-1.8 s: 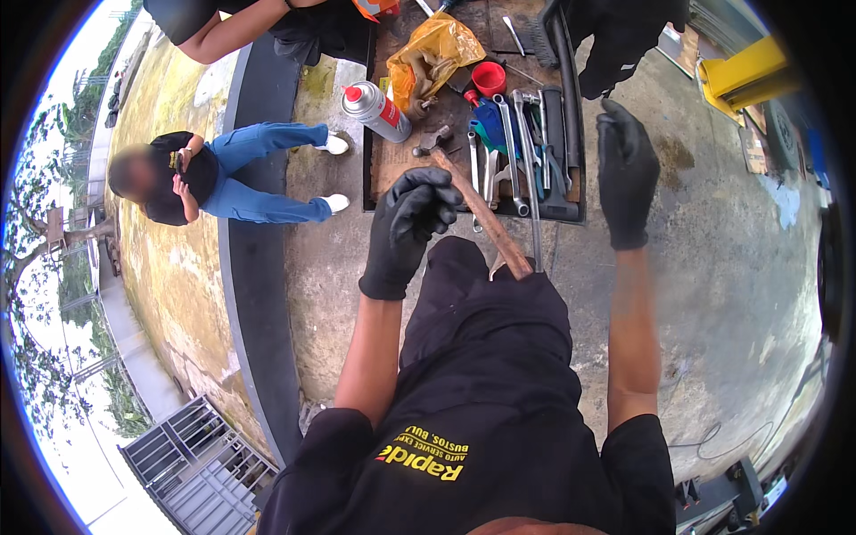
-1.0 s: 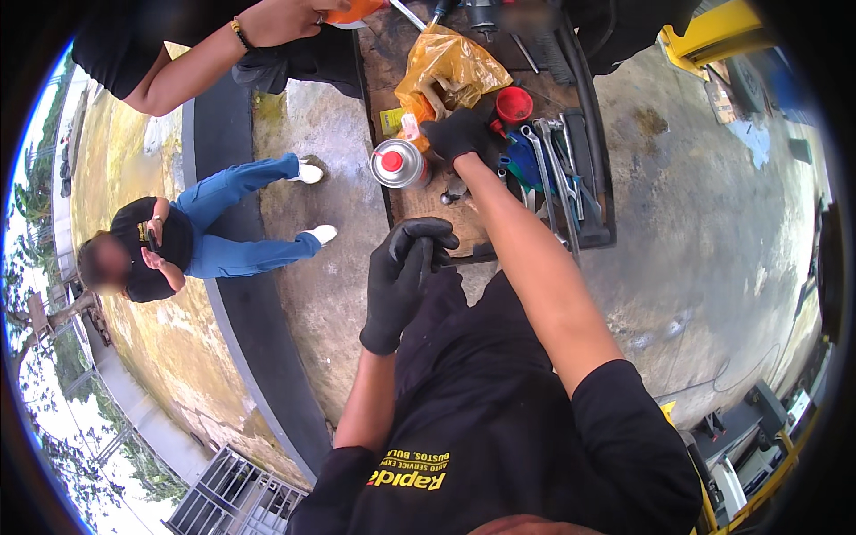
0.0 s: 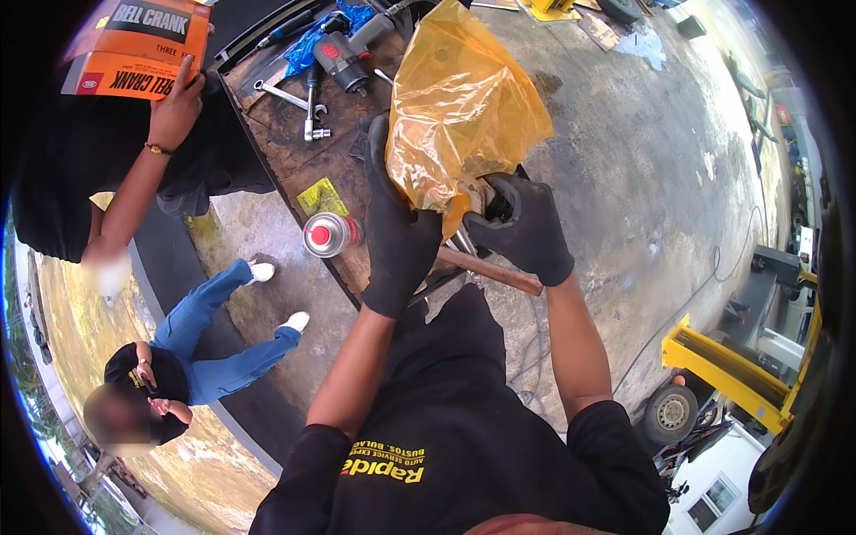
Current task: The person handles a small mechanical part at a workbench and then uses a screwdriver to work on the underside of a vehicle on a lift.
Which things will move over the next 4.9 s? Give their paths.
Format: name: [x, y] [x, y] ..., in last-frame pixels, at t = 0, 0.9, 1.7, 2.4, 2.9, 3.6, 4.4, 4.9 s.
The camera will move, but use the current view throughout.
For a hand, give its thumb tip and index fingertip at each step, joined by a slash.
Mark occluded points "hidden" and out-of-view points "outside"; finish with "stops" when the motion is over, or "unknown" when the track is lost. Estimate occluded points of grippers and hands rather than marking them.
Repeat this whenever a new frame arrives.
metal part in yellow plastic bag: [461, 120] [496, 252] [440, 250] [434, 261] [431, 260] [428, 255] [424, 259] [421, 267]
left hand: [426, 193]/[382, 123] [442, 285]/[423, 238] [432, 309]/[418, 288] [438, 313]/[422, 289] [444, 314]/[415, 287] [448, 315]/[417, 289] [456, 305]/[448, 297] [452, 309]/[444, 298]
right hand: [471, 216]/[477, 186] [471, 264]/[471, 279] [439, 305]/[445, 289] [452, 312]/[450, 299] [454, 311]/[454, 299] [455, 311]/[450, 298] [464, 307]/[461, 292] [469, 312]/[465, 293]

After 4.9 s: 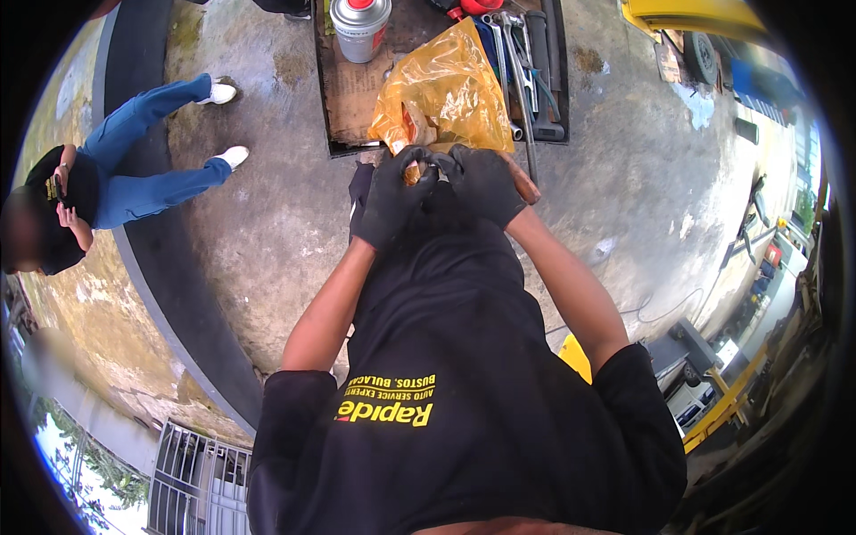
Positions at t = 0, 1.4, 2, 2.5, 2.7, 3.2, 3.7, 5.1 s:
metal part in yellow plastic bag: [439, 100] [440, 103] [440, 105] [441, 106] [440, 106] [439, 110] [439, 109] [373, 133]
left hand: [433, 174]/[429, 158] [433, 173]/[430, 159] [433, 172]/[430, 158] [433, 171]/[431, 157] [432, 172]/[430, 157] [433, 170]/[430, 157] [433, 171]/[430, 158] [345, 207]/[346, 199]
right hand: [445, 188]/[450, 166] [449, 168]/[450, 161] [448, 174]/[449, 164] [446, 179]/[446, 164] [448, 178]/[450, 165] [447, 169]/[453, 160] [448, 172]/[447, 159] [440, 74]/[434, 68]

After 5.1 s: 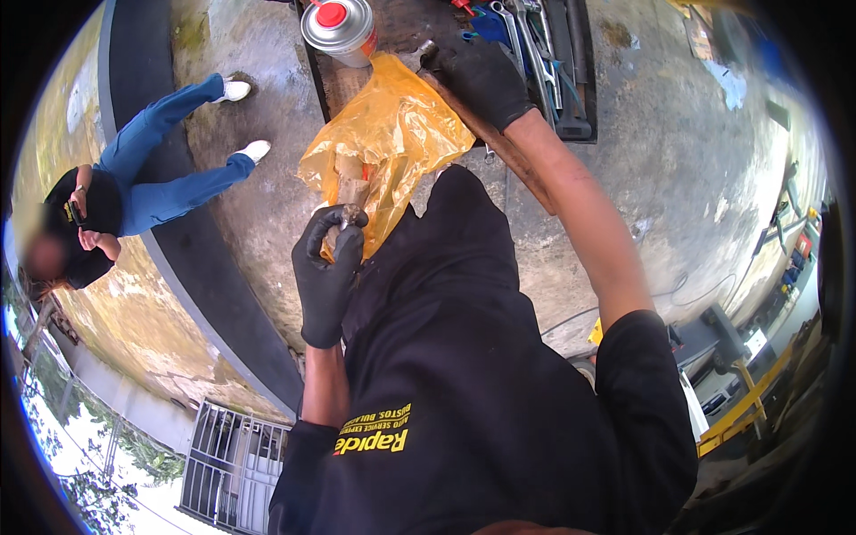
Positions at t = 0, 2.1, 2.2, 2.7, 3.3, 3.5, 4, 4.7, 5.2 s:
metal part in yellow plastic bag: [379, 150] [395, 120] [395, 119] [393, 122] stops
left hand: [355, 231]/[356, 221] [356, 194]/[370, 179] [356, 189]/[372, 182] [371, 184]/[381, 177] [368, 199]/[383, 185] [371, 199]/[386, 187] [370, 204]/[381, 187] [372, 235]/[377, 189] [386, 232]/[391, 180]
right hand: [451, 69]/[444, 62] [391, 179]/[402, 170] [391, 184]/[400, 176] [402, 182]/[412, 182] [385, 196]/[399, 186] [394, 198]/[403, 192] [376, 210]/[398, 202] [372, 202]/[393, 201] [397, 194]/[400, 195]

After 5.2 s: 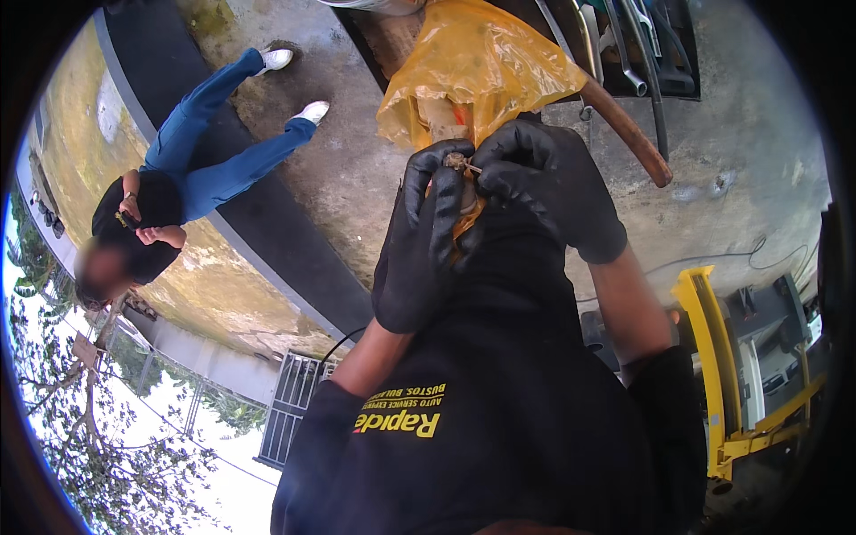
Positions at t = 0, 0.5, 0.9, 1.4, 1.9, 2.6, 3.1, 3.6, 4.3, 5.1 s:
metal part in yellow plastic bag: [468, 87] [462, 98] [497, 58] [454, 80] [704, 240] [735, 277] [778, 222] [816, 221] hidden hidden
left hand: [472, 213]/[475, 156] [428, 174]/[428, 157] [466, 192]/[432, 136] [468, 196]/[459, 190] [570, 305]/[596, 270] [739, 215]/[739, 200] [764, 223]/[763, 217] [811, 239]/[811, 227] unknown
right hand: [483, 171]/[487, 170] [504, 123]/[525, 100] [456, 142]/[456, 107] [435, 159]/[450, 140] [668, 319]/[673, 285] [724, 293]/[719, 292] [784, 252]/[783, 241] [817, 245]/[815, 233] unknown

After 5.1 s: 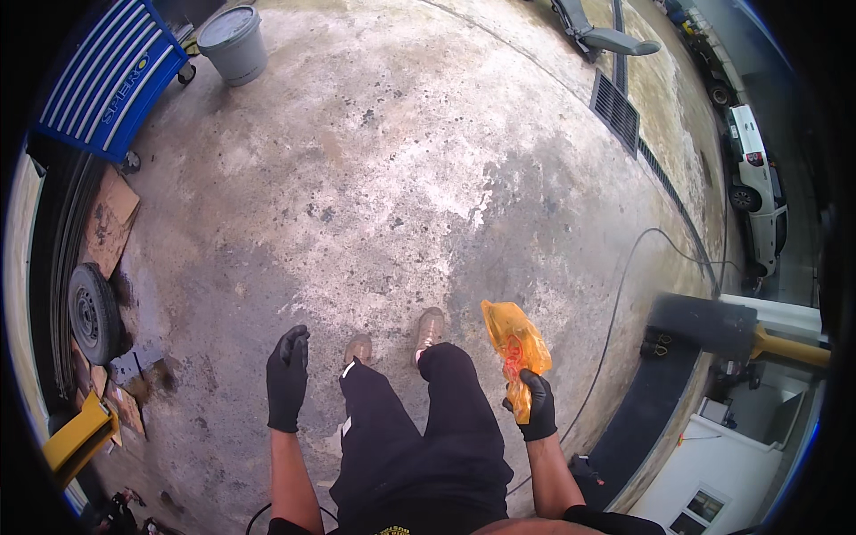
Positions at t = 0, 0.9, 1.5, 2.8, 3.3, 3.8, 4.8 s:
metal part in yellow plastic bag: [516, 350] outside hidden hidden hidden hidden hidden
left hand: [300, 341]/[302, 330] outside unknown
right hand: [527, 373]/[517, 372] outside unknown

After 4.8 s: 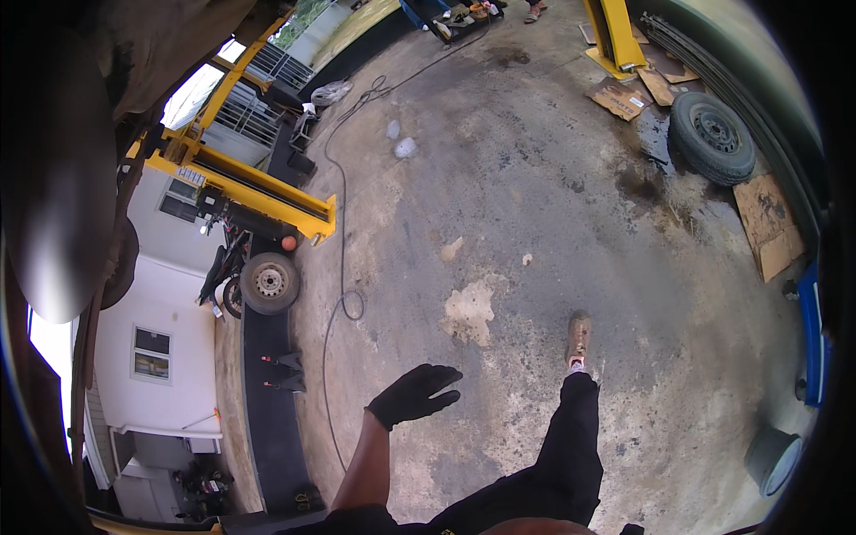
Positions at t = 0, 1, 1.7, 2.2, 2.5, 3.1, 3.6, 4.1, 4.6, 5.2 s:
left hand: [455, 395]/[458, 374] [399, 162]/[400, 165] [384, 112]/[387, 117] [376, 69]/[376, 74] [374, 60]/[373, 64] [371, 60]/[370, 67] [352, 47]/[349, 51] [316, 15]/[312, 15] outside outside
right hand: [628, 526]/[626, 529] [589, 191]/[591, 197] [532, 84]/[535, 88] [479, 55]/[483, 59] [459, 41]/[462, 44] [389, 34]/[390, 37] [319, 22]/[316, 24] [293, 11]/[290, 11] [282, 8]/[278, 9] [283, 9]/[280, 7]

